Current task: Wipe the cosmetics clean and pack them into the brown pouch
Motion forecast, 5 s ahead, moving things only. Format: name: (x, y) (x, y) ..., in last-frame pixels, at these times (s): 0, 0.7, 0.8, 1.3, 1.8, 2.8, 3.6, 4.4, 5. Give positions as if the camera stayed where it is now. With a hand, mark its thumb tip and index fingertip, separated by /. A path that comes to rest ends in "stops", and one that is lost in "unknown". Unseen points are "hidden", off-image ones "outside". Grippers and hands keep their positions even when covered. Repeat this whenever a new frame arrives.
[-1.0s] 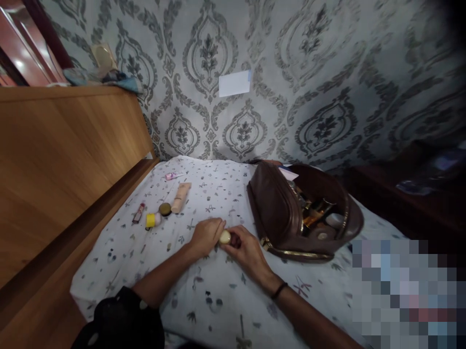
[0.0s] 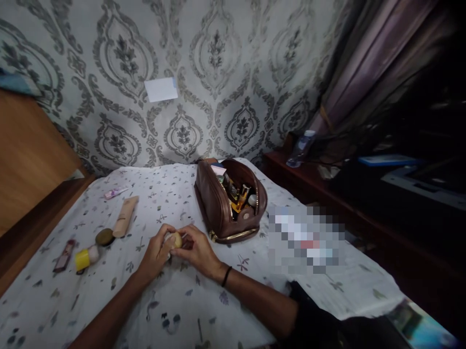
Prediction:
small cream-colored round container: (177, 240) (180, 244) (179, 244) (179, 244) (178, 240) (229, 192) hidden hidden hidden
left hand: (174, 233)/(176, 236) (181, 235)/(181, 235) (181, 234)/(180, 236) (179, 235)/(177, 236) (172, 229)/(174, 232) (172, 227)/(173, 233) (174, 228)/(175, 235) (171, 223)/(173, 229) (114, 191)/(113, 189)
right hand: (167, 251)/(174, 237) (175, 253)/(174, 239) (174, 253)/(173, 238) (175, 251)/(175, 238) (174, 249)/(176, 238) (232, 198)/(231, 198) (233, 199)/(223, 199) (231, 188)/(227, 191) (163, 266)/(159, 268)

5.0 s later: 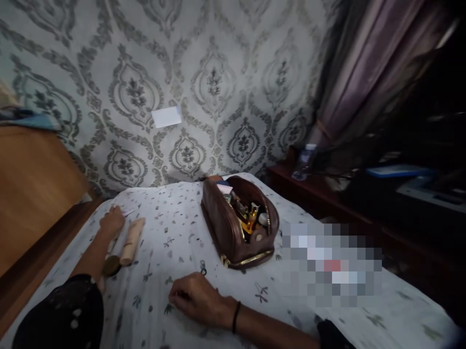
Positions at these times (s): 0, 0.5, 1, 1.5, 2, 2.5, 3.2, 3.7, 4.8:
beige cosmetic tube: (132, 241) (132, 241) (132, 241) (132, 241) (132, 241) (132, 237) (160, 269) (158, 268) (151, 274)
pink and white cosmetic tube: (127, 213) (132, 207) (169, 247) (180, 272) (177, 273) (172, 276) (182, 254) stops
left hand: (120, 213)/(120, 211) (132, 208)/(127, 210) (163, 257)/(162, 253) (177, 267)/(175, 275) (172, 258)/(176, 258) (132, 253)/(131, 244) (170, 295)/(171, 288) (173, 294)/(179, 289) (181, 277)/(180, 290)
right hand: (172, 299)/(168, 302) (175, 293)/(169, 294) (179, 283)/(171, 273) (178, 281)/(173, 267) (177, 289)/(175, 254) (172, 301)/(168, 279) (179, 282)/(171, 277) (175, 304)/(171, 294) (173, 306)/(173, 277)

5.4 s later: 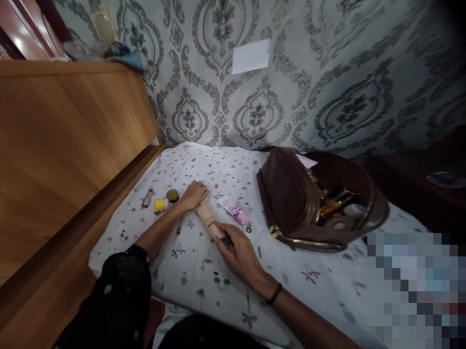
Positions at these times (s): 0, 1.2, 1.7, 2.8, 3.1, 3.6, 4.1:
crumpled white wipe: hidden (219, 225) (194, 202) (195, 199) (194, 199) (218, 228) (183, 211)
left hand: (209, 192)/(205, 197) (208, 233)/(222, 218) (187, 208)/(197, 200) (184, 208)/(198, 194) (181, 208)/(195, 195) (208, 239)/(225, 224) (173, 216)/(184, 207)
right hand: (219, 238)/(215, 225) (222, 235)/(220, 229) (221, 237)/(218, 226) (224, 239)/(216, 223) (224, 236)/(218, 219) (222, 238)/(229, 213) (226, 239)/(219, 226)

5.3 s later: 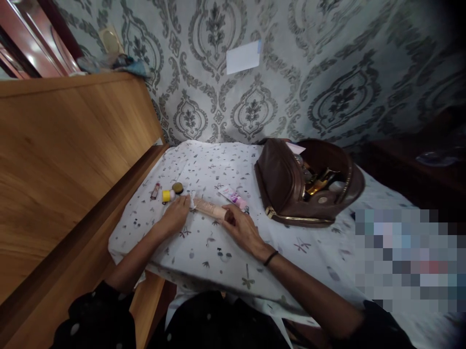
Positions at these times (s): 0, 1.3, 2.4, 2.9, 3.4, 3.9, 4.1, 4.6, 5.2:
beige cosmetic tube: (210, 209) (206, 210) (211, 219) (203, 219) (231, 210) (238, 239) (235, 240) (214, 229) (222, 224)
crumpled white wipe: (192, 204) hidden hidden hidden hidden (226, 204) (216, 216) (200, 213) (206, 204)
left hand: (181, 208)/(191, 198) (188, 190)/(188, 198) (211, 215)/(205, 215) (185, 205)/(180, 216) (212, 208)/(211, 224) (225, 197)/(227, 198) (223, 199)/(217, 209) (215, 209)/(217, 212) (208, 193)/(215, 199)
right hand: (222, 220)/(220, 212) (219, 217)/(220, 210) (221, 226)/(222, 203) (218, 222)/(220, 213) (229, 210)/(224, 206) (226, 213)/(221, 222) (219, 224)/(219, 230) (215, 241)/(214, 240) (219, 230)/(216, 232)

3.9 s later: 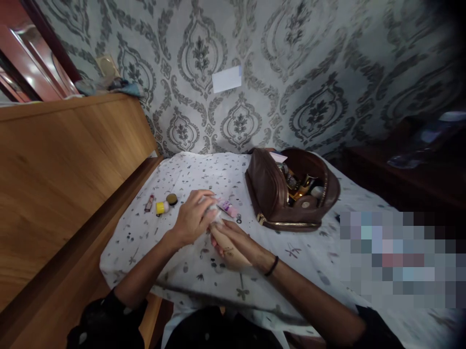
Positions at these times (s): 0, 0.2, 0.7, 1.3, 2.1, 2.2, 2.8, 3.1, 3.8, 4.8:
beige cosmetic tube: (228, 247) (226, 249) (205, 239) (213, 233) (228, 211) (231, 207) (250, 225) (272, 232) (369, 163) (321, 157)
crumpled white wipe: (216, 213) (208, 226) (191, 223) (197, 214) (224, 225) (225, 227) (225, 236) (233, 231) (276, 234) (248, 226)
left hand: (214, 207)/(216, 207) (214, 208)/(209, 218) (206, 218)/(207, 222) (198, 204)/(206, 209) (226, 224)/(223, 210) (229, 228)/(223, 209) (222, 237)/(235, 218) (230, 231)/(246, 219) (292, 239)/(292, 228) (258, 229)/(255, 233)
right hand: (216, 222)/(212, 231) (209, 233)/(211, 240) (206, 251)/(206, 250) (209, 240)/(208, 241) (231, 213)/(219, 210) (237, 211)/(222, 209) (269, 223)/(268, 209) (297, 245)/(294, 221) (394, 144)/(387, 134) (314, 162)/(314, 150)

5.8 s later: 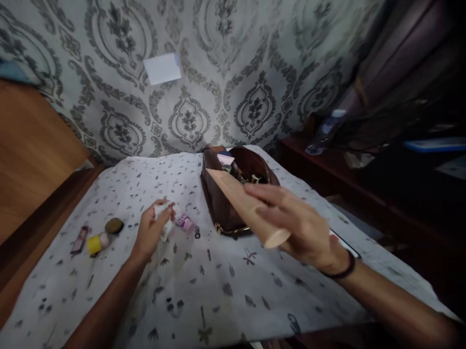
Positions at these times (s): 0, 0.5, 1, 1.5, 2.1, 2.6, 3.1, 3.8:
beige cosmetic tube: (244, 206) (231, 214) (219, 245) (225, 253) (276, 162) (256, 156) (254, 163) (254, 165)
pink and white cosmetic tube: (183, 220) (184, 227) (169, 222) (186, 237) (182, 243) (183, 245) (183, 247) (181, 249)
crumpled white wipe: (163, 212) (179, 227) (160, 212) (177, 208) (173, 217) (174, 221) stops
left hand: (173, 205)/(173, 206) (178, 232)/(192, 220) (173, 209)/(172, 215) (194, 206)/(192, 203) (190, 212)/(188, 212) (188, 217)/(187, 218) (192, 222)/(191, 222) (191, 221)/(190, 223)
right hand: (260, 227)/(249, 213) (247, 231)/(235, 239) (232, 254)/(225, 259) (238, 267)/(230, 269) (285, 179)/(269, 164) (263, 162)/(255, 159) (256, 165)/(256, 160) (255, 173)/(252, 163)

